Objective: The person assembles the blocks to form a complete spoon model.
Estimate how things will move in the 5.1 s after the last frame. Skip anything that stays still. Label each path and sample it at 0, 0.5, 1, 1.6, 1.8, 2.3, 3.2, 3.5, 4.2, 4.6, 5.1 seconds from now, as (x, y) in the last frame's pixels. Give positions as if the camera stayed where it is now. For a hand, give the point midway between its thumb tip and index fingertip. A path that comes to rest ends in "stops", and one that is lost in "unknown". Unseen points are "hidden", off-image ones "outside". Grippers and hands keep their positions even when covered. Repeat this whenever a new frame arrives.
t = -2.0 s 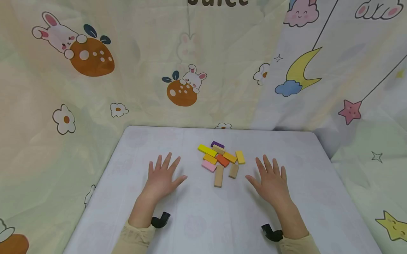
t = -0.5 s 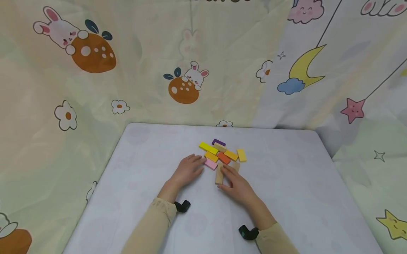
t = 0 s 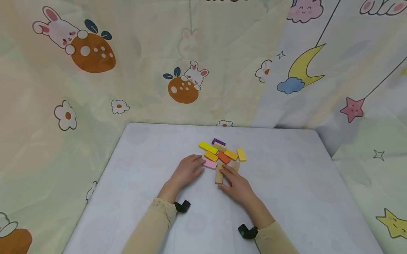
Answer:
pink block: (210, 164) (210, 164) (205, 165) (196, 165) stops
long plain wooden block: (219, 174) (219, 174) (219, 174) (219, 174) (219, 174) (219, 174) (218, 175) (215, 176) (196, 180) stops
left hand: (206, 165) (207, 164) (202, 166) (193, 165) stops
right hand: (220, 178) (221, 177) (220, 177) (220, 177) (220, 177) (219, 178) (218, 175) (215, 177) (197, 181) stops

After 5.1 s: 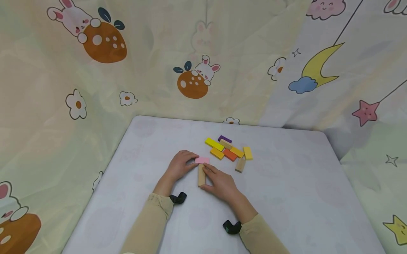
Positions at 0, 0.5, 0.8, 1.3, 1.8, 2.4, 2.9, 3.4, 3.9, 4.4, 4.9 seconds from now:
left hand: (200, 161) (199, 161) (199, 160) (201, 163) (202, 170) unknown
right hand: (202, 178) (202, 177) (202, 177) (202, 177) (202, 177) (206, 178) (240, 170) (244, 170) (243, 171) (242, 170) (242, 168)

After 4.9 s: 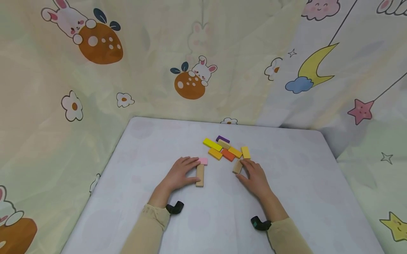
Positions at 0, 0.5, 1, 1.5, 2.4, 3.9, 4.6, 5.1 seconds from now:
short plain wooden block: (238, 167) (238, 167) (234, 169) (213, 183) (199, 196) stops
right hand: (240, 168) (240, 168) (236, 170) (215, 184) (200, 197) (200, 197) (202, 192) (220, 165)

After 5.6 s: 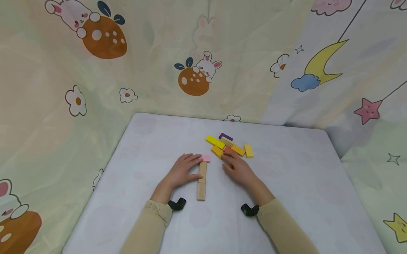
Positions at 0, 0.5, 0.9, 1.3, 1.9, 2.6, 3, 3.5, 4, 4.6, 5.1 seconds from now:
golden yellow block: (218, 151) (219, 156) (219, 156) (219, 159) (219, 159) (219, 163) (213, 179) (207, 197) (203, 206) (201, 208) (201, 209)
right hand: (222, 161) (221, 167) (221, 159) (221, 160) (220, 160) (219, 165) (214, 182) (206, 200) (203, 208) (201, 212) (201, 214)

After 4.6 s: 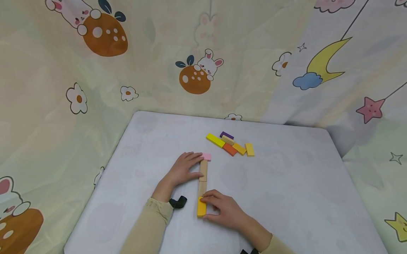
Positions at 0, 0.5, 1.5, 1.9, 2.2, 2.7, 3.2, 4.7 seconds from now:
long bright yellow block: (216, 140) (216, 140) (216, 140) (216, 140) (216, 140) (216, 140) (215, 140) (206, 148)
red-orange block: (230, 149) (230, 149) (230, 149) (230, 149) (230, 149) (231, 144) stops
golden yellow block: (239, 148) (239, 148) (239, 148) (239, 148) (239, 148) (243, 144) (243, 141) (243, 141)
right hand: (202, 211) (202, 213) (201, 212) (212, 180) (218, 158) (225, 149) (224, 144) (214, 148)

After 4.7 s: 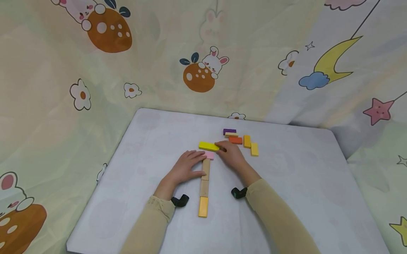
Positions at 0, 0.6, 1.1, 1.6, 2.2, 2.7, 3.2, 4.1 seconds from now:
right hand: (217, 147) (216, 150) (216, 150) (216, 150) (222, 146) (232, 145) (237, 147) (236, 145)

